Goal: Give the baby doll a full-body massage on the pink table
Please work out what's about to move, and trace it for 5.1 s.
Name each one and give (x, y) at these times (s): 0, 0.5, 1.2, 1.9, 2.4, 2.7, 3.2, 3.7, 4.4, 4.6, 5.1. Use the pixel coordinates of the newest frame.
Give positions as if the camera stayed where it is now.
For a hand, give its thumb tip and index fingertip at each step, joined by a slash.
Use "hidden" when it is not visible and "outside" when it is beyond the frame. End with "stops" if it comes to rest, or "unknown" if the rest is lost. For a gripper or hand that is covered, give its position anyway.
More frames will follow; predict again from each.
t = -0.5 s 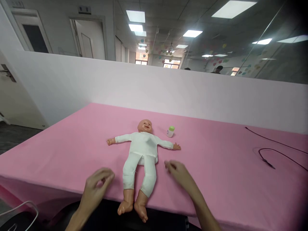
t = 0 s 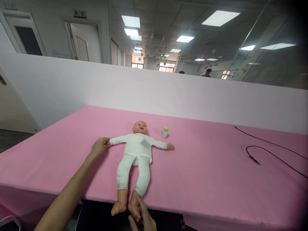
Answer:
left hand: (112, 145)/(111, 143) (116, 130)/(115, 131) unknown
right hand: (129, 217)/(136, 196) (164, 197)/(163, 187) (154, 159)/(149, 154) (156, 160)/(150, 154) (167, 186)/(159, 176) (164, 191)/(158, 179) (152, 157)/(146, 152) (163, 191)/(156, 180) (161, 182)/(155, 171) (162, 196)/(155, 185) (145, 152)/(140, 149)

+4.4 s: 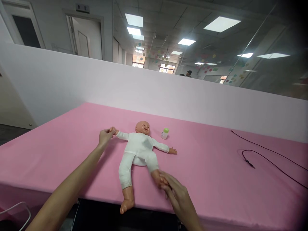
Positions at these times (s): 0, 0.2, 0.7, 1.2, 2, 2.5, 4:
left hand: (117, 130)/(116, 132) (112, 133)/(111, 136) (139, 137)/(137, 140) (112, 133)/(112, 137) (115, 131)/(114, 134) (135, 135)/(133, 135) unknown
right hand: (164, 184)/(158, 173) (164, 198)/(157, 187) (147, 153)/(142, 150) (167, 195)/(160, 184) (165, 187)/(158, 178) (155, 162)/(149, 156) (151, 177)/(151, 166)

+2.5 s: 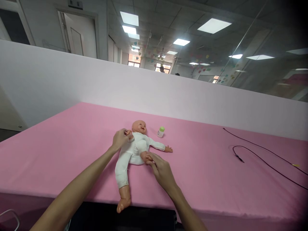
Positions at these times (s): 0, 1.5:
right hand: (150, 160)/(144, 154) (147, 175)/(147, 164)

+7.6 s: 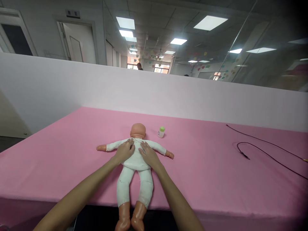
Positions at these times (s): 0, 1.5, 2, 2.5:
left hand: (133, 145)/(135, 146) (134, 122)/(147, 124) (124, 133)/(136, 127) (133, 142)/(136, 143)
right hand: (140, 149)/(140, 143) (143, 128)/(146, 119) (125, 143)/(130, 129) unknown

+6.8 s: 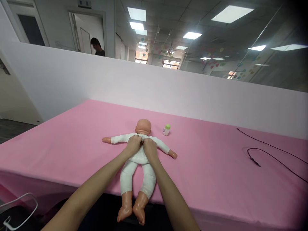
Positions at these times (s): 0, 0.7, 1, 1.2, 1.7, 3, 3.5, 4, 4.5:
left hand: (139, 141)/(140, 145) (139, 144)/(141, 149) (139, 148)/(139, 151) (138, 147)/(138, 151) (137, 159)/(139, 164) (138, 142)/(137, 145) (138, 146)/(138, 151) (138, 151)/(139, 157) (142, 157)/(140, 160)
right hand: (146, 142)/(143, 146) (146, 146)/(143, 150) (144, 150)/(143, 154) (145, 149)/(142, 153) (145, 159)/(141, 163) (144, 142)/(143, 146) (144, 148)/(143, 149) (144, 151)/(143, 156) (145, 156)/(142, 158)

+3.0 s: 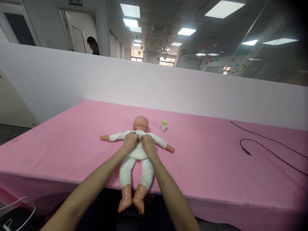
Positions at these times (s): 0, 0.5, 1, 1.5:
left hand: (136, 138)/(136, 141) (136, 142)/(136, 147) (137, 146)/(138, 152) (140, 152)/(138, 155)
right hand: (142, 139)/(141, 142) (142, 144)/(141, 145) (142, 147)/(141, 151) (143, 151)/(140, 153)

